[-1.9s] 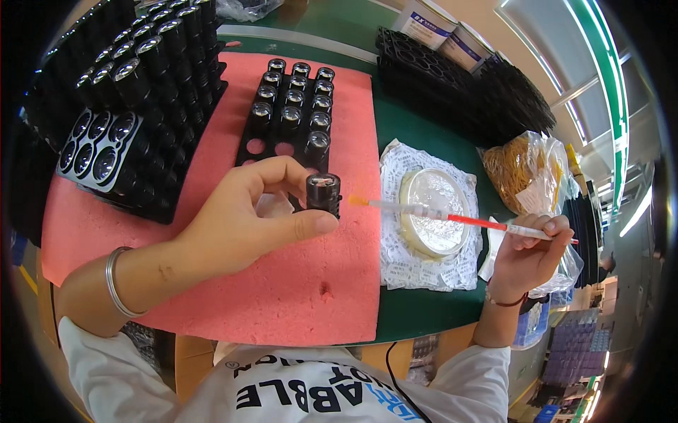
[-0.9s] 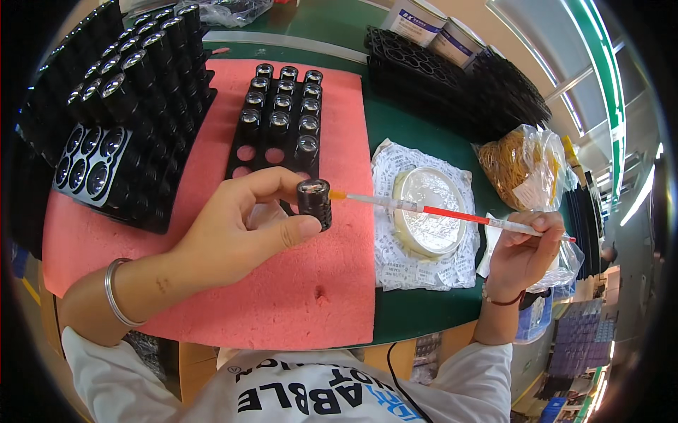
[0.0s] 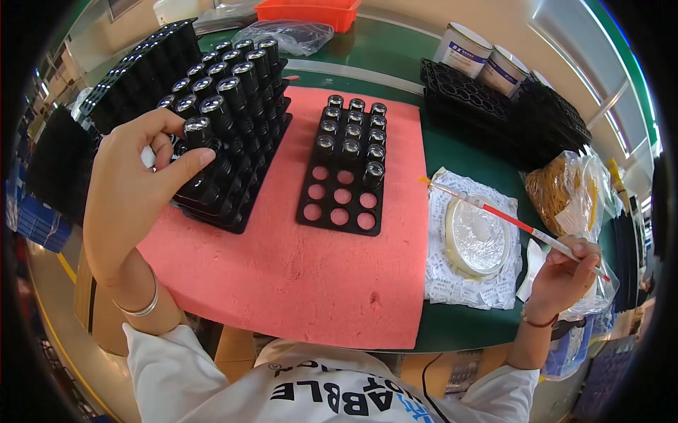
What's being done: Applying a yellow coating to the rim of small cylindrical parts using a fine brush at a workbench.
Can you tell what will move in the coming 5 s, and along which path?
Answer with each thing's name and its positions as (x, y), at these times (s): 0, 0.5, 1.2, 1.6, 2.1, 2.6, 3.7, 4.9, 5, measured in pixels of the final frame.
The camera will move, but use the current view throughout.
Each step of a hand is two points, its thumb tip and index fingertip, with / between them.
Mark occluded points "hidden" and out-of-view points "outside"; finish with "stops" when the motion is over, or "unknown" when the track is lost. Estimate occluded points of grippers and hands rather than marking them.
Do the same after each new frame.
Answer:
fine brush with red and white handle: (515, 222) (517, 222) (521, 229) (545, 242) (564, 278) (557, 261) (505, 226) (509, 221) (509, 228)
black cylindrical part with lens: (374, 173) (374, 173) (374, 173) (374, 173) (370, 169) (385, 230) (402, 216) stops
left hand: (194, 154)/(173, 137) (195, 158)/(176, 142) (320, 209)/(304, 211) (360, 187)/(345, 166) (366, 185)/(353, 163) (376, 237)/(382, 216) (404, 235)/(400, 222) stops
right hand: (597, 258)/(577, 249) (596, 261)/(576, 251) (593, 269)/(572, 254) (590, 282)/(575, 258) (604, 296)/(582, 284) (612, 259)/(589, 265) (597, 232)/(575, 233) stops

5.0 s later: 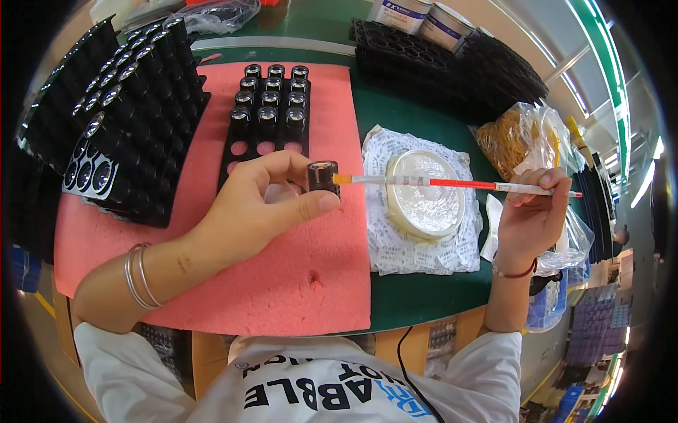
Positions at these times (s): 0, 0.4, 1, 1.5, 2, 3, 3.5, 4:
fine brush with red and white handle: (460, 183) (457, 181) (460, 184) (468, 173) (477, 168) (490, 169) (494, 173) (503, 181)
black cylindrical part with lens: (323, 180) (324, 180) (325, 186) (329, 191) (200, 254) (78, 139) stops
left hand: (331, 203)/(325, 189) (332, 204)/(326, 186) (332, 207)/(332, 191) (327, 212)/(330, 191) (209, 258)/(163, 160) (86, 153)/(72, 149) (85, 155)/(69, 158) (85, 153)/(66, 162)
right hand: (570, 183)/(546, 183) (567, 177)/(542, 180) (569, 180)/(547, 184) (568, 181)/(543, 181) (566, 181)/(544, 178) (574, 190)/(551, 186) (574, 196)/(551, 188) (580, 206)/(557, 194)

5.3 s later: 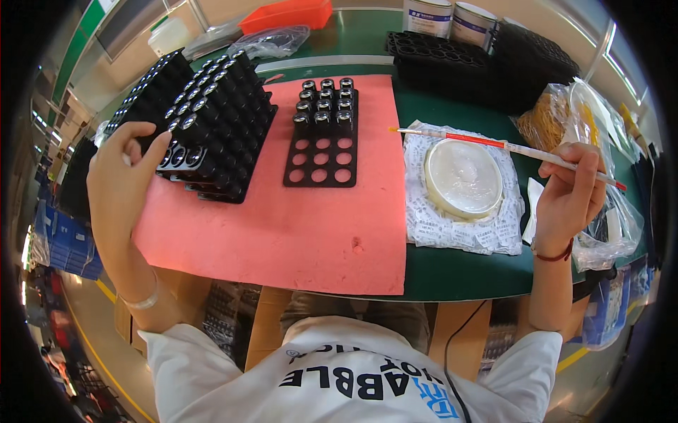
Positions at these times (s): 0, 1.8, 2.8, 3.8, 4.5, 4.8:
fine brush with red and white handle: (509, 146) (527, 204) (480, 173) (484, 157) (479, 168) (477, 161)
black cylindrical part with lens: (301, 122) (362, 218) (350, 169) stops
left hand: (166, 139)/(151, 135) (345, 229)/(361, 200) (348, 181)/(352, 173) (343, 176)/(351, 164) (349, 180)/(352, 165) (347, 183)/(353, 168)
right hand: (594, 160)/(568, 153) (619, 244)/(582, 219) (596, 168)/(574, 165) (586, 159)/(567, 158) (587, 157)/(565, 158) (579, 146)/(558, 148)

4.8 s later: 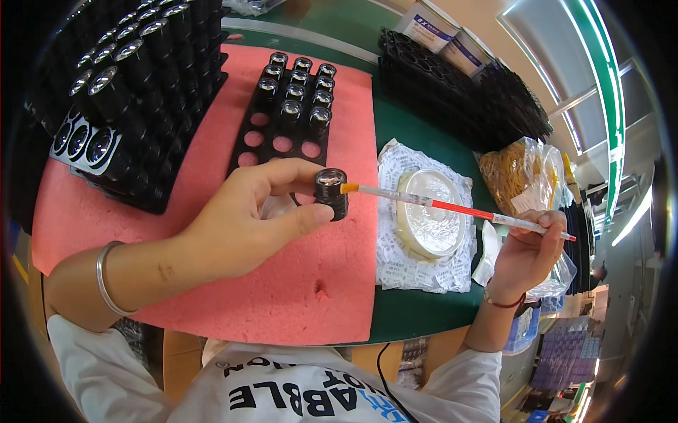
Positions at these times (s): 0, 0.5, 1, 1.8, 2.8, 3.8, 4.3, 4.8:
fine brush with red and white handle: (460, 208) (468, 197) (462, 219) (477, 196) (489, 203) (521, 184) (504, 159) (508, 168)
black cylindrical part with lens: (331, 192) (334, 201) (332, 201) (353, 251) (87, 88) hidden hidden (88, 87)
black cylindrical part with lens: (290, 113) (290, 113) (290, 113) (290, 113) (290, 113) (290, 113) (279, 106) (269, 100)
left hand: (327, 217)/(330, 192) (328, 221)/(338, 195) (333, 229)/(331, 200) (331, 283)/(345, 235) (76, 106)/(73, 98) (318, 257)/(320, 254) (309, 128)/(278, 106) (296, 129)/(271, 109)
right hand: (564, 229)/(545, 224) (559, 217)/(542, 211) (567, 224)/(546, 225) (563, 216)/(548, 212) (568, 227)/(556, 222) (534, 202)/(528, 191) (521, 190)/(516, 175) (538, 223)/(531, 202)

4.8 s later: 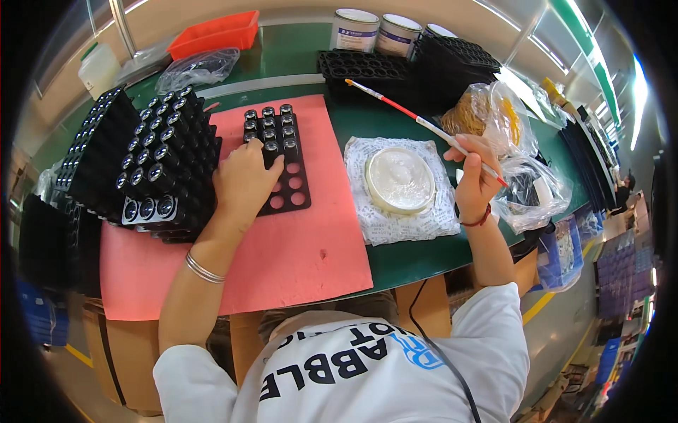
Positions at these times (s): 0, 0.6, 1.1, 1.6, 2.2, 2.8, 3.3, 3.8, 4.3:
fine brush with red and white handle: (426, 124) (439, 150) (464, 194) (460, 193) (459, 175) (434, 163) (423, 164) (420, 160) (429, 161)
black cylindrical part with lens: (252, 146) (309, 190) (317, 199) (318, 196) (323, 187) (315, 172) (316, 172) (321, 171) (322, 171)
left hand: (277, 158)/(256, 151) (309, 198)/(302, 182) (309, 207)/(310, 186) (312, 204)/(311, 187) (317, 202)/(317, 184) (319, 178)/(316, 177) (320, 181)/(316, 176) (316, 178)/(320, 168) (317, 177)/(325, 165)
right hand: (472, 154)/(460, 140) (504, 179)/(485, 162) (540, 225)/(509, 201) (540, 210)/(506, 198) (538, 160)/(509, 164) (520, 152)/(499, 149) (509, 154)/(492, 153) (502, 148)/(485, 148) (515, 146)/(497, 145)

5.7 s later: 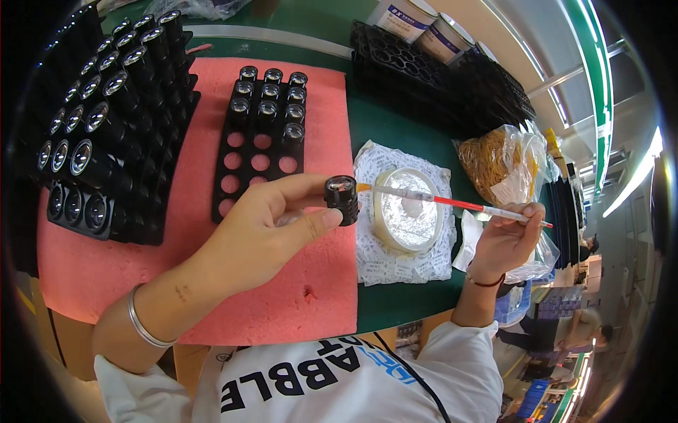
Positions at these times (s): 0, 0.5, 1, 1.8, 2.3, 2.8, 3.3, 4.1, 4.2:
fine brush with red and white handle: (458, 203) (458, 209) (449, 210) (457, 204) (466, 197) (463, 201) (472, 204) (506, 257) (506, 260)
black cylindrical part with lens: (341, 199) (334, 198) (335, 203) (349, 220) (59, 247) (90, 201) (78, 209) stops
black cylindrical part with lens: (293, 135) (293, 135) (293, 135) (293, 135) (293, 135) (293, 135) (293, 135) (299, 149) (304, 174)
left hand: (342, 217)/(349, 192) (343, 223)/(337, 200) (346, 227)/(335, 204) (342, 253)/(343, 219) (86, 285)/(50, 244) (100, 231)/(74, 214) (306, 238)/(291, 204) (299, 164)/(287, 142) (301, 188)/(295, 165)
right hand: (544, 217)/(528, 211) (543, 209)/(528, 210) (541, 208)/(524, 208) (544, 206)/(530, 207) (541, 206)/(529, 204) (541, 208)/(529, 206) (543, 235)/(526, 217) (545, 287)/(528, 257) (546, 288)/(528, 261)

